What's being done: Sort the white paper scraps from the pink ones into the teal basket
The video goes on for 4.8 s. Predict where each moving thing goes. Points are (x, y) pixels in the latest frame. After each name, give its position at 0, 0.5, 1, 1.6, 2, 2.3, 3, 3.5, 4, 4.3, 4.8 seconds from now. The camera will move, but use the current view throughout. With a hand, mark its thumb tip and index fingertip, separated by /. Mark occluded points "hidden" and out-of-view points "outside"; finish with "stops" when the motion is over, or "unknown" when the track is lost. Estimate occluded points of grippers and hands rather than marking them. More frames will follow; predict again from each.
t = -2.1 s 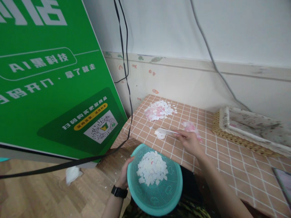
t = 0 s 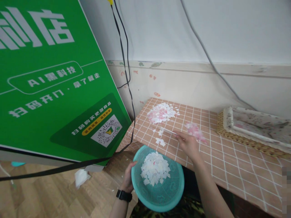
teal plastic basket: (158, 179) (157, 177) (156, 175) (153, 174) (151, 173) stops
white scraper card: (169, 132) (177, 143) (168, 149) (161, 144) (165, 129) (159, 137) (159, 119) (156, 122) stops
small bunch of white paper scraps: (160, 141) (160, 141) (155, 149) (150, 151) hidden hidden hidden hidden hidden hidden hidden
left hand: (138, 162)/(142, 163) (137, 160)/(140, 162) (135, 158)/(138, 159) (132, 158)/(136, 159) (131, 158)/(134, 159) stops
right hand: (176, 136)/(173, 132) (184, 145)/(182, 141) (176, 146)/(174, 144) (168, 140)/(166, 138) (171, 127)/(170, 124) (166, 133)/(164, 132) (163, 116)/(162, 114) (161, 119)/(159, 119) (161, 121)/(159, 121) (163, 120)/(161, 119) (163, 121)/(161, 119)

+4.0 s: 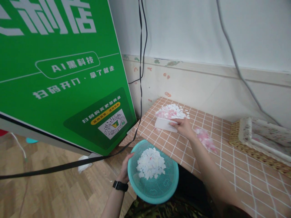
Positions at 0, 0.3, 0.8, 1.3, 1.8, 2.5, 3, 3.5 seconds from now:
teal plastic basket: (153, 172) (153, 172) (153, 172) (153, 172) (153, 172) (152, 173) (156, 176) (156, 179)
white scraper card: (166, 125) (168, 122) (167, 123) (166, 124) (163, 127) (169, 135) (204, 135) (150, 135)
right hand: (171, 122)/(169, 121) (173, 121)/(171, 120) (173, 122)/(171, 120) (173, 124)/(170, 123) (169, 130)/(166, 126) (172, 147)/(168, 139) (205, 143)/(205, 137) (152, 145)/(148, 138)

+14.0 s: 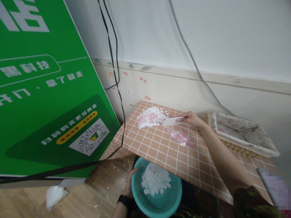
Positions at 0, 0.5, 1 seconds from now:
white scraper card: (173, 121) (172, 123) (142, 122)
right hand: (179, 120)/(177, 120) (178, 121)/(175, 121) (147, 120)/(144, 119)

